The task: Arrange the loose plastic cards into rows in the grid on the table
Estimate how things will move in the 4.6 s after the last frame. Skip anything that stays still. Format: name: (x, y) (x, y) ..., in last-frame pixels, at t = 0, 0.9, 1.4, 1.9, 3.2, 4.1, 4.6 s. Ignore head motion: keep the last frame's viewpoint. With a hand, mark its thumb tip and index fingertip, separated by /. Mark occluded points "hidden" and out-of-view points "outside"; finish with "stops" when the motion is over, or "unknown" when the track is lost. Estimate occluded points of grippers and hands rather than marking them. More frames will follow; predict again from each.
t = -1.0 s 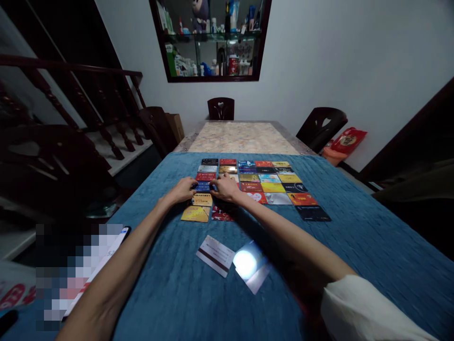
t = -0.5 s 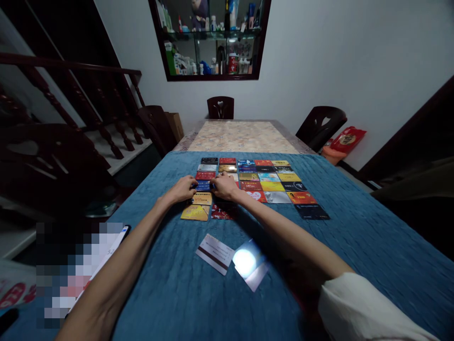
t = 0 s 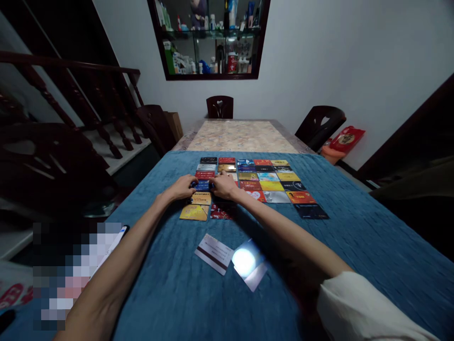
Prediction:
white card with magnetic stripe: (214, 254) (214, 254) (214, 254) (214, 254) (213, 248) (217, 231) (219, 229)
left hand: (194, 189)/(198, 185) (193, 189)/(199, 187) (198, 195)/(200, 196) (204, 223)/(208, 227) (204, 252)/(211, 246) (206, 231)/(216, 221) (207, 230)/(220, 218)
right hand: (213, 189)/(210, 185) (212, 189)/(212, 186) (214, 190)/(213, 186) (220, 218)/(219, 214) (225, 264)/(227, 254) (231, 232)/(227, 231) (230, 232)/(223, 221)

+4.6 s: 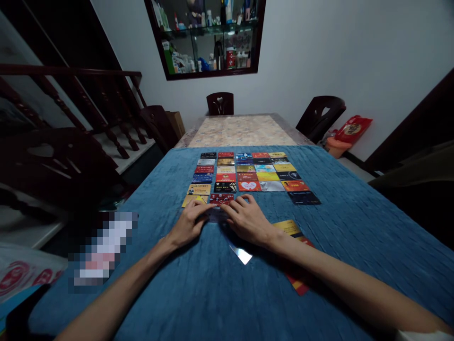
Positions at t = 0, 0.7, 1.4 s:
white card with magnetic stripe: (217, 215) (218, 212) (218, 199)
left hand: (206, 216)/(217, 205) (207, 213)/(214, 200) (208, 205)/(215, 188)
right hand: (226, 217)/(220, 208) (229, 211)/(222, 202) (228, 204)/(225, 192)

